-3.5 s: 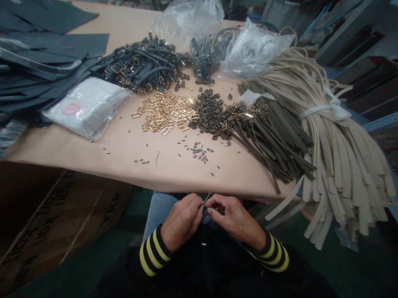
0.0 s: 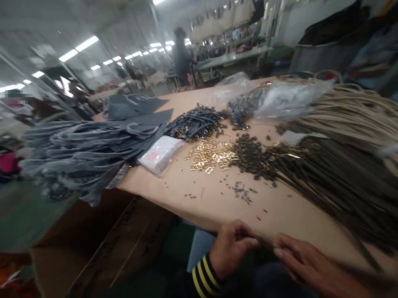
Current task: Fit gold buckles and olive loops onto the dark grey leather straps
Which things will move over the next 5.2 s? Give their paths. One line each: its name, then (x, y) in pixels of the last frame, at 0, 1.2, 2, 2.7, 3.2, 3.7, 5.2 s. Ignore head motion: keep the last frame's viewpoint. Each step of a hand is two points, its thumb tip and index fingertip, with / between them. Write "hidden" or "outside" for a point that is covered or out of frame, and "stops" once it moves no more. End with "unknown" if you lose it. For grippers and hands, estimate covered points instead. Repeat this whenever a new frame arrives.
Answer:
dark olive-grey leather strap: (266, 243) (264, 240) (257, 231) (260, 208) (275, 223) (280, 230) (280, 257)
gold buckle: hidden hidden hidden hidden (267, 230) (267, 237) (267, 250)
left hand: (260, 245)/(255, 242) (265, 246)/(259, 240) (252, 220)/(252, 233) (223, 174)/(221, 177) (273, 231)/(266, 228) (272, 237)/(262, 232) (268, 248)/(266, 240)
right hand: (274, 248)/(279, 261) (271, 246)/(272, 260) (261, 232)/(264, 244) (266, 216)/(265, 220) (272, 230)/(270, 235) (274, 237)/(268, 233) (285, 260)/(283, 268)

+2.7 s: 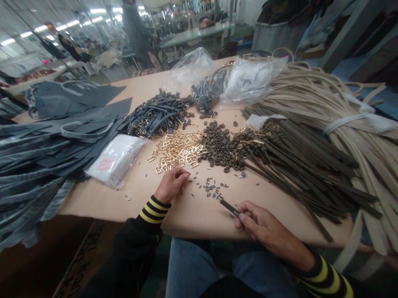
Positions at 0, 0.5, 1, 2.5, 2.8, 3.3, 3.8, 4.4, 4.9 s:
dark olive-grey leather strap: (231, 208) (245, 224) (250, 233) (251, 261) (254, 272) (243, 269) (248, 267) (242, 262) (250, 268)
gold buckle: hidden (237, 237) (237, 246) (239, 256) (245, 271) (251, 275) (253, 271) (251, 268) (257, 270)
left hand: (190, 175)/(188, 179) (243, 239)/(237, 232) (242, 246)/(233, 238) (240, 257)/(238, 244) (250, 272)/(248, 259) (257, 270)/(242, 262) (244, 258)/(242, 261) (249, 263)/(241, 263) (249, 266)/(248, 268)
right hand: (237, 215)/(236, 220) (242, 234)/(241, 238) (244, 244)/(239, 238) (256, 264)/(255, 270) (258, 274)/(259, 280) (253, 276)/(247, 273) (258, 271)/(254, 275) (252, 267)/(247, 265) (252, 270)/(251, 264)

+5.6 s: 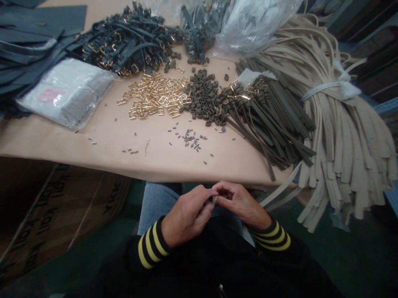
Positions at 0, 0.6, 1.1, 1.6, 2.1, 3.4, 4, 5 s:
dark olive-grey leather strap: (215, 199) (215, 205) (212, 203) (211, 200) (212, 205) (208, 187) (210, 154) (232, 165)
gold buckle: (215, 199) (210, 207) (211, 203) (211, 200) (212, 205) (198, 186) (180, 164) (195, 183)
olive loop: hidden hidden hidden hidden hidden hidden (200, 158) (204, 183)
left hand: (211, 203)/(219, 202) (209, 208)/(207, 209) (212, 202)/(207, 202) (210, 201)/(209, 199) (213, 201)/(208, 201) (209, 186)/(207, 193) (190, 161)/(188, 172) (203, 185)/(209, 188)
right hand: (210, 199)/(211, 198) (211, 207)/(208, 205) (212, 203)/(210, 200) (212, 201)/(213, 200) (213, 208)/(218, 207) (219, 193)/(213, 194) (208, 124)/(204, 126) (204, 185)/(203, 186)

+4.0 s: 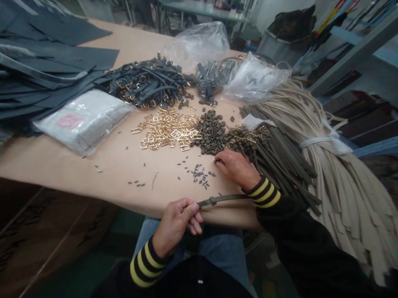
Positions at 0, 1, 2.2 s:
dark olive-grey leather strap: (224, 198) (250, 217) (228, 235)
gold buckle: (192, 206) (210, 234) (209, 234)
olive loop: (213, 200) (220, 235) (233, 233)
left hand: (203, 204)/(199, 215) (220, 241)/(224, 241) (217, 237)/(218, 243)
right hand: (220, 163)/(215, 164) (221, 240)/(218, 239) (237, 238)/(242, 242)

